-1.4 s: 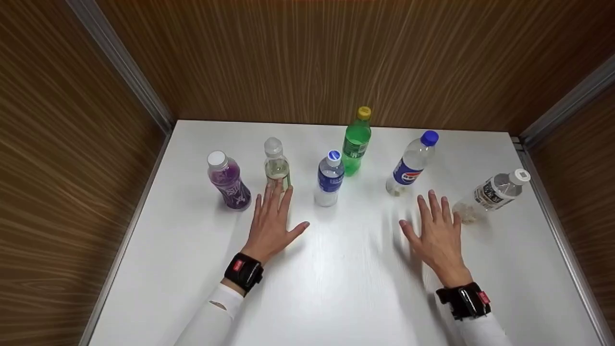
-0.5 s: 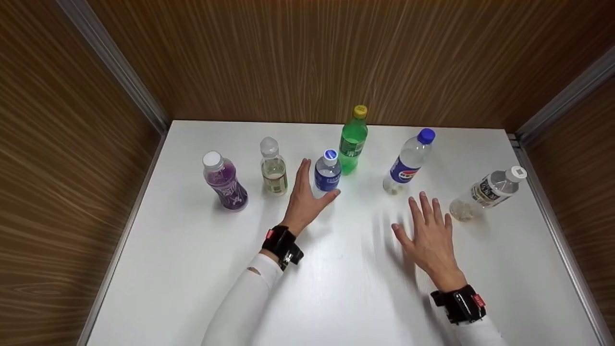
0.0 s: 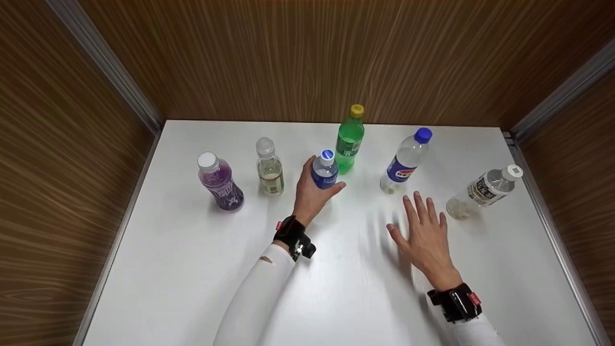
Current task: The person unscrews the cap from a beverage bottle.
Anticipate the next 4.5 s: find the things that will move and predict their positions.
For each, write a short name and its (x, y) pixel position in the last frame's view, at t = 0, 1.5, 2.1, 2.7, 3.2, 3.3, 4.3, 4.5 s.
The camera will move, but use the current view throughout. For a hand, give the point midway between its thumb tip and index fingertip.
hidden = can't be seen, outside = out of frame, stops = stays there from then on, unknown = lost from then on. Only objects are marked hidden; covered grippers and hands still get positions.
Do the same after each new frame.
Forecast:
clear bottle with blue label: (324, 178) (328, 213) (329, 220) (333, 227) (334, 227) (332, 225) stops
white and blue bottle cap: (327, 156) (367, 203) (367, 212) (367, 221) (366, 218) stops
left hand: (334, 167) (351, 204) (352, 214) (355, 225) (354, 221) (352, 218) stops
right hand: (403, 210) (377, 199) (368, 207) (364, 215) (364, 211) (365, 208) (368, 210) (368, 212)

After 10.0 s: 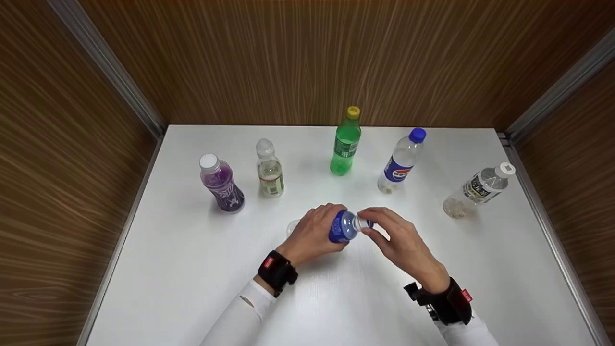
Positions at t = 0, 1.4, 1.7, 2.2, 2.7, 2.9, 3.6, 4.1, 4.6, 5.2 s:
clear bottle with blue label: (330, 228) (329, 226) (328, 227) (327, 225) (327, 227) (328, 228) (329, 228) (324, 229) (320, 223) (317, 222)
left hand: (351, 224) (350, 221) (351, 222) (350, 220) (350, 222) (351, 223) (351, 223) (346, 225) (340, 217) (337, 217)

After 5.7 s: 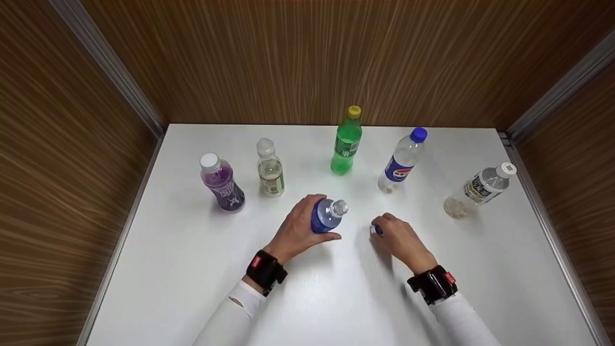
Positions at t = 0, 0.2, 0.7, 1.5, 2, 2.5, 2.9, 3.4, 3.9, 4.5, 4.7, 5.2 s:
clear bottle with blue label: (318, 219) (318, 219) (318, 218) (319, 198) (314, 174) (320, 175) (325, 180) stops
left hand: (338, 215) (337, 215) (337, 216) (334, 190) (326, 161) (330, 162) (335, 167) (332, 172) (316, 187) (272, 174) (272, 168) (277, 159)
right hand: (379, 228) (380, 231) (380, 232) (383, 222) (394, 220) (392, 222) (391, 223) (389, 222) (388, 223) (382, 228) (379, 230) (376, 228)

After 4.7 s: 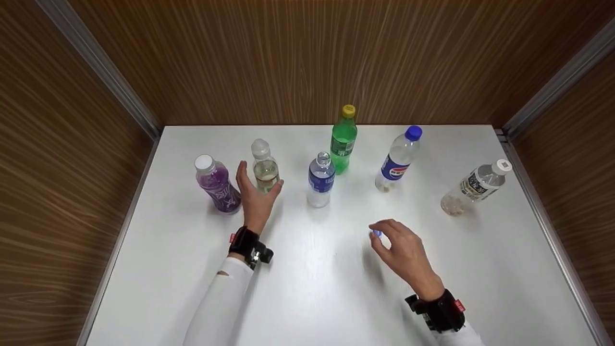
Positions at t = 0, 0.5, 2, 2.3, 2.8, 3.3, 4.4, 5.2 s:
clear bottle with pale green label: (265, 169) (265, 169) (301, 209) (312, 220) (320, 226) (323, 232) (336, 241) (337, 245)
left hand: (268, 169) (273, 159) (315, 203) (325, 215) (330, 223) (336, 229) (353, 241) (357, 247)
right hand: (375, 229) (373, 227) (364, 211) (364, 205) (356, 206) (359, 213) (371, 220) (371, 222)

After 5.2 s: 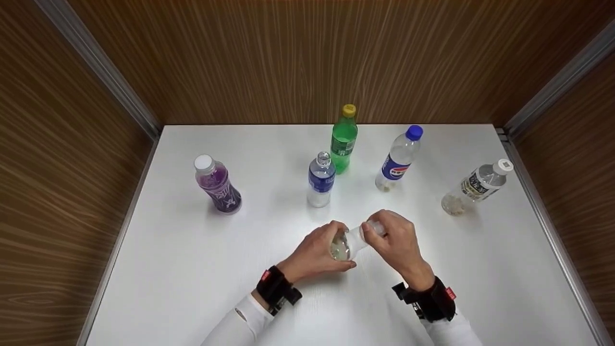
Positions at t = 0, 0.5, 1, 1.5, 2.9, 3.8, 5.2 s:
clear bottle with pale green label: (337, 245) (335, 241) (325, 233) stops
left hand: (357, 247) (351, 238) (339, 226) (342, 229) (342, 229) (340, 232) (336, 230)
right hand: (372, 223) (368, 219) (362, 223) (359, 227) stops

